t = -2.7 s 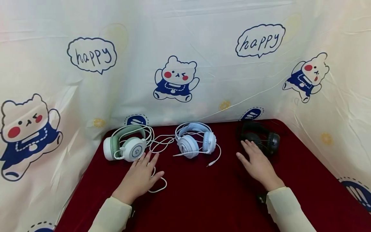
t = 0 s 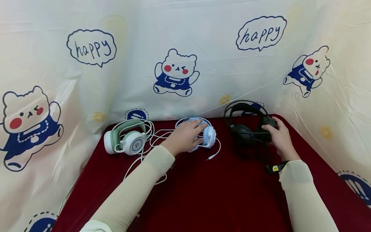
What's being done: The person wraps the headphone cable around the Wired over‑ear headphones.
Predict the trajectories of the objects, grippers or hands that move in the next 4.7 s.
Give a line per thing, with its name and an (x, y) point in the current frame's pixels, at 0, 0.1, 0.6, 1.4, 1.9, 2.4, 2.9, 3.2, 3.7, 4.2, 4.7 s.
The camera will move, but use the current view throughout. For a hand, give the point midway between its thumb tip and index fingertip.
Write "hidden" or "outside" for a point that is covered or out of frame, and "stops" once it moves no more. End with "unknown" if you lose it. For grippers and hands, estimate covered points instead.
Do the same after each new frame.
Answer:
black wired over-ear headphones: (249, 125) (246, 123) (229, 130) (220, 144) (220, 143) (215, 134) (195, 120) (191, 120) (195, 124) (204, 138) (212, 151)
left hand: (200, 133) (200, 132) (202, 137) (199, 162) (196, 163) (195, 158) (183, 145) (184, 144) (183, 148) (180, 157) (184, 161)
right hand: (264, 119) (261, 118) (243, 119) (230, 131) (230, 132) (239, 123) (220, 139) (211, 147) (218, 146) (237, 136) (223, 143)

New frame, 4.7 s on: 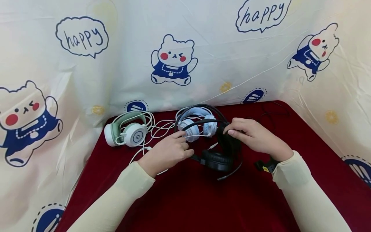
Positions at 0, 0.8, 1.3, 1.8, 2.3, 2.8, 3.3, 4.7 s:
black wired over-ear headphones: (211, 142) (217, 149) (219, 142) (222, 130) (215, 116) (202, 105) (193, 105) (211, 139)
left hand: (183, 153) (186, 158) (188, 155) (196, 151) (198, 137) (188, 125) (180, 124) (184, 152)
right hand: (222, 133) (232, 121) (224, 118) (211, 121) (198, 136) (188, 144) (190, 157) (234, 129)

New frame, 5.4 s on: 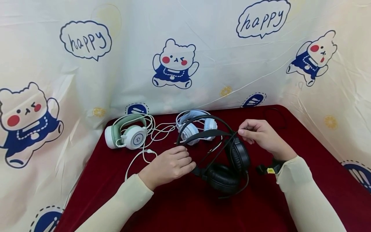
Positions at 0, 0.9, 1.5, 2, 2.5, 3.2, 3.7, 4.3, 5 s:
black wired over-ear headphones: (217, 153) (219, 151) (223, 135) (218, 115) (202, 104) (188, 102) (188, 104) (201, 112) (213, 135)
left hand: (187, 164) (189, 163) (200, 152) (201, 135) (190, 126) (178, 121) (178, 122) (186, 131) (189, 153)
right hand: (234, 132) (228, 121) (212, 122) (203, 128) (189, 142) (181, 150) (195, 151) (220, 139) (234, 131)

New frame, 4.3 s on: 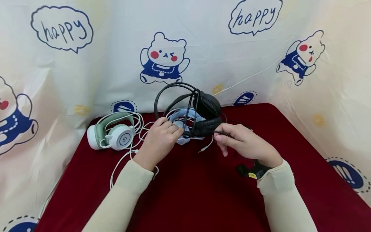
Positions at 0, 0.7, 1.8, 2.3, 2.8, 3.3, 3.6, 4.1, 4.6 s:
black wired over-ear headphones: (192, 111) (204, 136) (208, 152) (212, 153) (215, 146) (215, 133) (210, 125) (204, 112) (200, 111)
left hand: (176, 131) (179, 155) (178, 170) (182, 172) (189, 168) (192, 157) (191, 150) (187, 136) (183, 134)
right hand: (212, 140) (226, 132) (220, 124) (220, 122) (214, 114) (202, 121) (196, 129) (182, 149) (176, 159)

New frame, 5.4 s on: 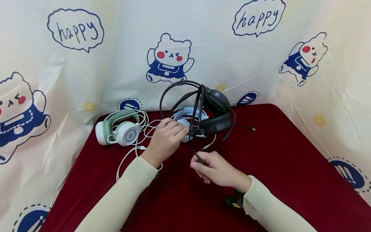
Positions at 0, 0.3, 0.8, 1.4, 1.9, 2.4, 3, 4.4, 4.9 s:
black wired over-ear headphones: (198, 110) (197, 116) (196, 127) (202, 144) (207, 149) (208, 152) (214, 156) (206, 120) (200, 113)
left hand: (182, 130) (179, 136) (176, 147) (178, 160) (181, 166) (181, 168) (186, 172) (190, 144) (186, 139)
right hand: (187, 168) (201, 160) (223, 139) (224, 129) (225, 125) (224, 124) (221, 122) unknown

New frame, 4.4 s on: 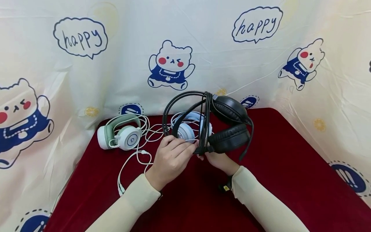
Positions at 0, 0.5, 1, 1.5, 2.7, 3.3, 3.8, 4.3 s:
black wired over-ear headphones: (207, 124) (201, 117) (196, 114) (195, 117) (193, 132) (203, 155) (207, 163) (208, 166)
left hand: (191, 147) (188, 142) (185, 139) (183, 139) (175, 152) (174, 169) (176, 174) (177, 176)

